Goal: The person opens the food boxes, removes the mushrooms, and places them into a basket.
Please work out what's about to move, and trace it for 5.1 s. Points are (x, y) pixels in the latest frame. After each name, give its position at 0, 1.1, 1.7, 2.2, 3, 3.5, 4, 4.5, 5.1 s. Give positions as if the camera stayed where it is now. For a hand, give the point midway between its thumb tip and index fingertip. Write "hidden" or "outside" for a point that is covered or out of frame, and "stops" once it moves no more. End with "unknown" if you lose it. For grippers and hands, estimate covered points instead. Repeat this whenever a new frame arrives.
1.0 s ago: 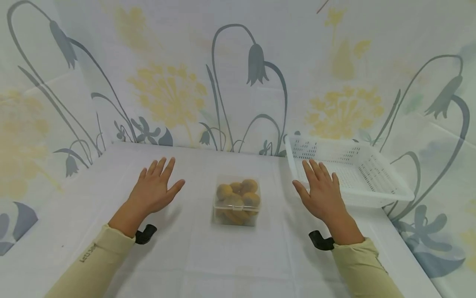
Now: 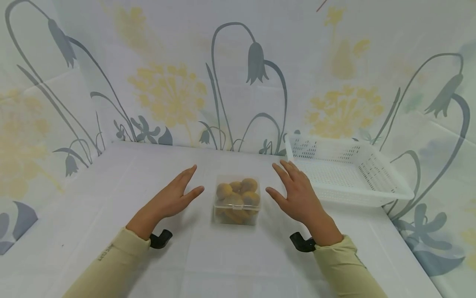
left hand: (202, 176) (219, 192) unknown
right hand: (272, 177) (244, 192) (238, 195) (233, 200) (235, 201) (235, 203) (235, 201) (241, 194) (255, 162)

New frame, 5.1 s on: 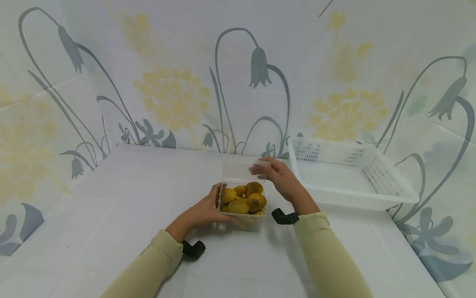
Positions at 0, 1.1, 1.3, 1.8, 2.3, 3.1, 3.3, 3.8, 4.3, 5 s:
yellow mushroom with tapered stem: (256, 202) (256, 202) (256, 202) (256, 202) (256, 202) (256, 202) (256, 201) (256, 199) (256, 197) (259, 185)
right hand: (258, 165) (266, 169) (265, 170) (264, 170) (257, 185) (252, 205) (253, 206) (254, 202) (256, 196) (264, 183)

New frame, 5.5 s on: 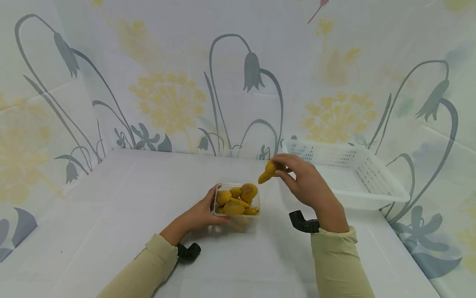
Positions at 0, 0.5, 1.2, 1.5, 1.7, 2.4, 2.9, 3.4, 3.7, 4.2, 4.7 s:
yellow mushroom with tapered stem: (269, 171) (288, 163) (307, 162) (310, 164) (310, 167) (309, 176) (310, 180) (320, 185) stops
right hand: (275, 168) (298, 159) (315, 157) (318, 159) (318, 161) (315, 168) (314, 173) (314, 172) (311, 171) (300, 170) (288, 172)

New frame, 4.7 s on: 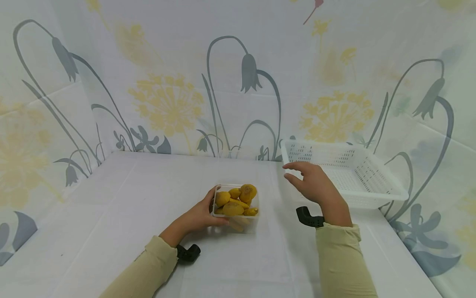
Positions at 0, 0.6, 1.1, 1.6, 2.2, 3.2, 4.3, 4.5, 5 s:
yellow mushroom with plump stem: (233, 210) (233, 210) (233, 210) (233, 210) (233, 210) (231, 210) (235, 206) (236, 204) (243, 204)
right hand: (286, 172) (267, 179) (252, 188) (241, 197) (233, 206) (229, 211) (234, 206) (235, 204) (239, 197)

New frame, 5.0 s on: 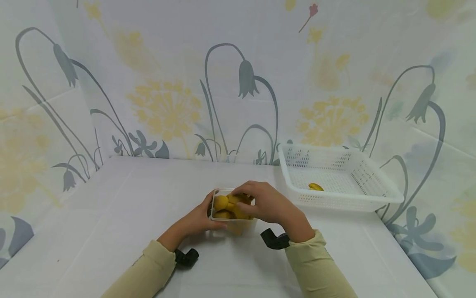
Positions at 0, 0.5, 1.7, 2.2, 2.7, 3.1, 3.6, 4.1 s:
yellow mushroom with plump stem: (241, 207) (246, 197) (283, 178) (298, 172) (307, 171) (311, 173) (316, 179) (319, 182)
right hand: (237, 200) (247, 190) (287, 168) (305, 160) (314, 160) (319, 162) (322, 167) (325, 172)

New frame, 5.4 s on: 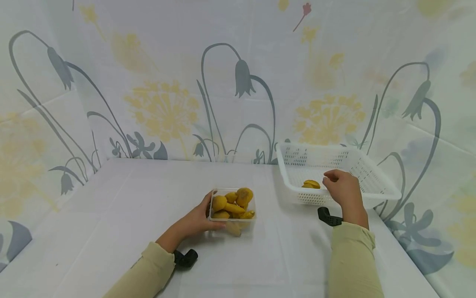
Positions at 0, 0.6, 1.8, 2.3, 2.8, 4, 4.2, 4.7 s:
right hand: (326, 176) (315, 171) (280, 173) (265, 179) (252, 186) (235, 201) (232, 204) (230, 206)

